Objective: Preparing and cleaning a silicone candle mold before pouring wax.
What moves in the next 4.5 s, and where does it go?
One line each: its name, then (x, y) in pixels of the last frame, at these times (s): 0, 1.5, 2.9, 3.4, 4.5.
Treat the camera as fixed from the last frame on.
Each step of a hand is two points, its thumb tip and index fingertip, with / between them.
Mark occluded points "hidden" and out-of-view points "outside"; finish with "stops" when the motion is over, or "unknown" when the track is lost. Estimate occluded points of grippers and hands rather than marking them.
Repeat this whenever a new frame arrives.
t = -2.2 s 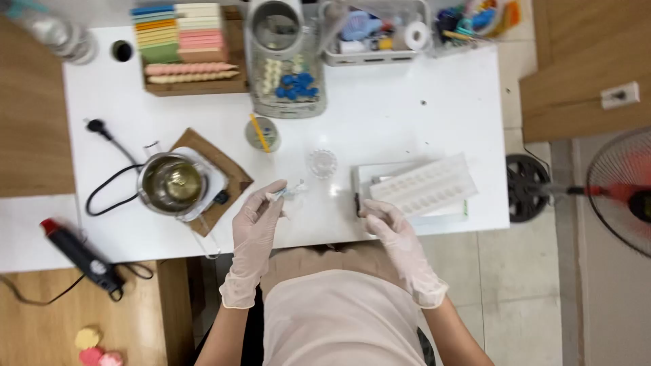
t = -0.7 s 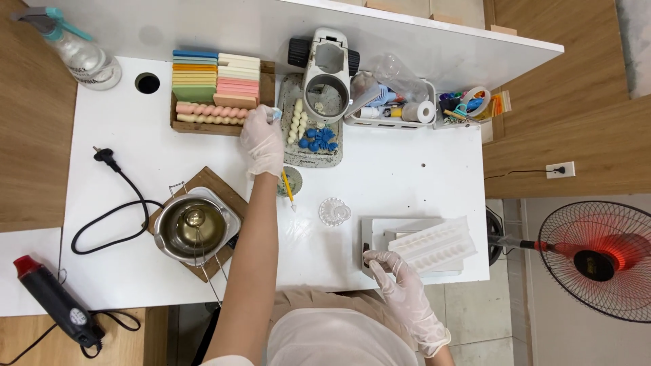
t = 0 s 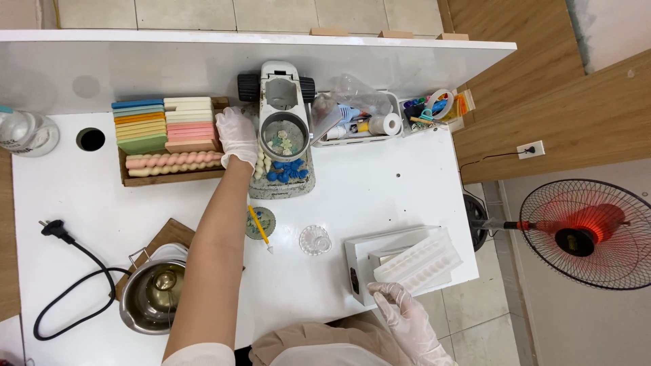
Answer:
long translucent white silicone mold: (419, 261) (416, 259) (405, 247) hidden (399, 236)
yellow-handled scraping tool: (259, 227) (221, 187) (252, 200) stops
small cup of wax scraps: (259, 223) (238, 198) (250, 200) stops
left hand: (244, 119)/(241, 120) (249, 202)/(229, 177) (501, 352)/(496, 332) (449, 305)/(439, 272) (387, 258)/(380, 235)
right hand: (377, 295)/(373, 288) (420, 287)/(414, 276) (408, 290)/(406, 275) unknown

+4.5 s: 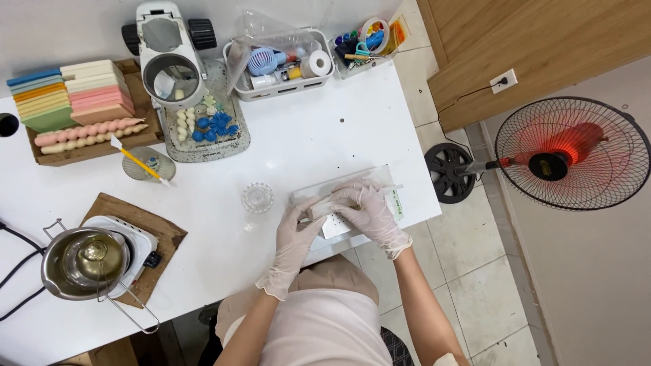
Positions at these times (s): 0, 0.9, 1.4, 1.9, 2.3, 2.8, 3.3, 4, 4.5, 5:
long translucent white silicone mold: (348, 198) (340, 195) (335, 201) (333, 226) (303, 247) (303, 269) (301, 286) (296, 257) (315, 300) (309, 289)
left hand: (324, 220)/(316, 198) (326, 216)/(322, 201) (307, 224)/(307, 216) (311, 268)/(316, 251) (297, 256)/(295, 227) (303, 289)/(301, 249) (305, 305)/(302, 278) (298, 256)/(292, 240) (320, 301)/(308, 285) (312, 294)/(297, 282)
right hand: (333, 210)/(333, 201) (337, 210)/(335, 195) (379, 178)/(388, 173) (358, 183)/(348, 182) (317, 225)/(313, 216) (316, 273)/(319, 244) (313, 295)/(317, 263) (313, 252)/(309, 240) (317, 292)/(319, 277) (316, 290)/(319, 269)

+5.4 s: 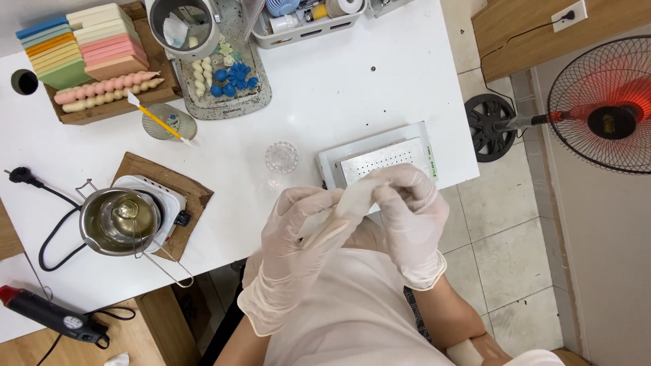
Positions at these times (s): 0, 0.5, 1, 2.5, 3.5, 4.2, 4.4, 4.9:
long translucent white silicone mold: (341, 213) (340, 228) (326, 218) (272, 170) (320, 191) (364, 176) (363, 184) (365, 197)
left hand: (348, 232)/(339, 202) (333, 208)/(327, 208) (307, 179)/(315, 178) (239, 135)/(246, 125) (313, 161)/(310, 166) (351, 199)/(333, 199) (354, 194)/(339, 193) (349, 189)/(355, 186)
right hand: (375, 194)/(373, 186) (355, 193)/(354, 181) (335, 179)/(330, 190) (310, 206)/(319, 223) (340, 147)/(329, 149) (412, 118)/(383, 131) (421, 133)/(389, 140) (445, 103)/(394, 134)

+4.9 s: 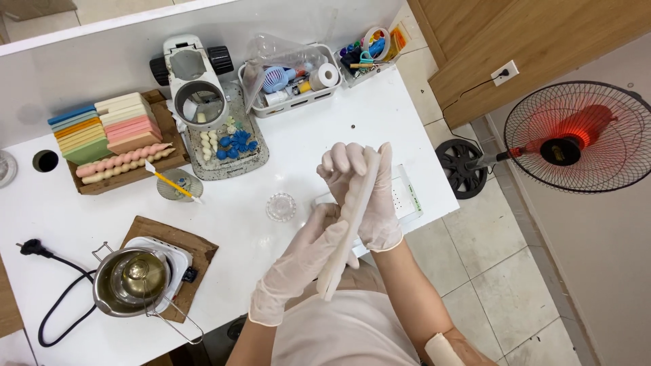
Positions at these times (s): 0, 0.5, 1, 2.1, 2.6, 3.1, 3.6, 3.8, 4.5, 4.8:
long translucent white silicone mold: (349, 222) (304, 206) (263, 209) (247, 263) (160, 278) (137, 256) (170, 223) (169, 218) (171, 204) (175, 199)
left hand: (335, 217)/(341, 217) (316, 213)/(294, 189) (281, 230)/(261, 205) (276, 273)/(244, 246) (191, 283)/(161, 259) (144, 267)/(133, 237) (175, 229)/(152, 204) (194, 223)/(176, 199) (166, 211)/(161, 184) (180, 206)/(169, 181)
right hand: (394, 141)/(363, 168) (316, 188)/(313, 189) (272, 202)/(279, 206) (237, 252)/(245, 237) (159, 264)/(159, 256) (163, 263)/(186, 259) (186, 225)/(181, 215) (186, 222)/(177, 205) (206, 228)/(210, 219) (206, 227)/(212, 218)

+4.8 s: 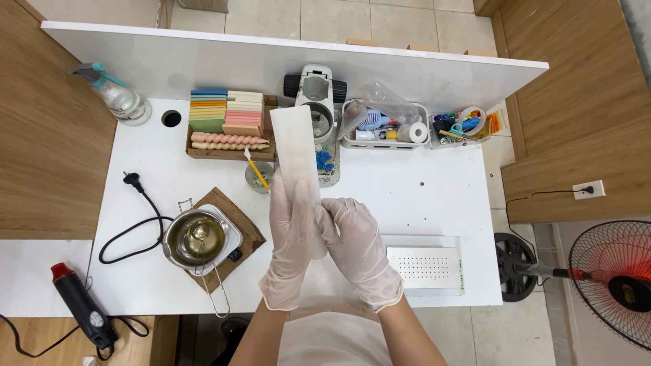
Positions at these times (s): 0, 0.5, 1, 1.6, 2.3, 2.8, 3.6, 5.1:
long translucent white silicone mold: (299, 181) (287, 168) (273, 167) (182, 213) (182, 177) (190, 186) (223, 198) (250, 207)
yellow-handled scraping tool: (258, 173) (258, 173) (258, 173) (258, 173) (258, 165) (266, 194) (266, 213) (278, 202)
left hand: (300, 188)/(295, 165) (286, 175)/(278, 152) (270, 169)/(262, 150) (170, 204)/(177, 197) (165, 175)/(192, 162) (182, 173)/(218, 161) (210, 197)/(222, 175) (236, 179)/(254, 171)
right hand: (317, 213)/(321, 208) (320, 213)/(322, 212) (325, 224)/(325, 214) (305, 244)/(297, 237) (272, 176)/(273, 162) (284, 206)/(285, 207) (271, 224)/(272, 214) (273, 213)/(277, 202)

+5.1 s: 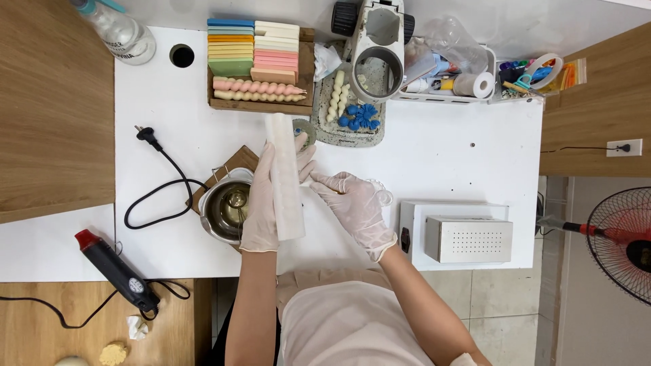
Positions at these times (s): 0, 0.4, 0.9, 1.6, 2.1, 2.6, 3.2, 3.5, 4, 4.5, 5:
long translucent white silicone mold: (285, 177) (284, 169) (285, 171) (287, 166) (289, 167) (288, 165) (284, 160) (280, 159) (278, 170) (276, 169) (294, 173)
yellow-handled scraping tool: (334, 189) (326, 173) (324, 169) (323, 163) (322, 156) (323, 146) (315, 148) (319, 141) (321, 156) (323, 146) (328, 157)
left hand: (268, 145)/(285, 131) (269, 139)/(286, 125) (272, 141)/(281, 128) (275, 136)/(283, 126) (278, 140)/(283, 127) (277, 139)/(278, 126) (270, 135)/(274, 124) (264, 135)/(268, 125) (269, 140)/(272, 129) (261, 139)/(277, 134) (280, 145)/(295, 137)
right hand: (316, 189)/(317, 174) (309, 174)/(315, 162) (308, 171)/(317, 170) (305, 165)/(314, 167) (302, 158)/(313, 165) (309, 147)/(317, 155) (306, 146)/(316, 152) (310, 145)/(317, 146) (311, 162)/(320, 165) (318, 161)/(316, 148) (309, 167)/(310, 158)

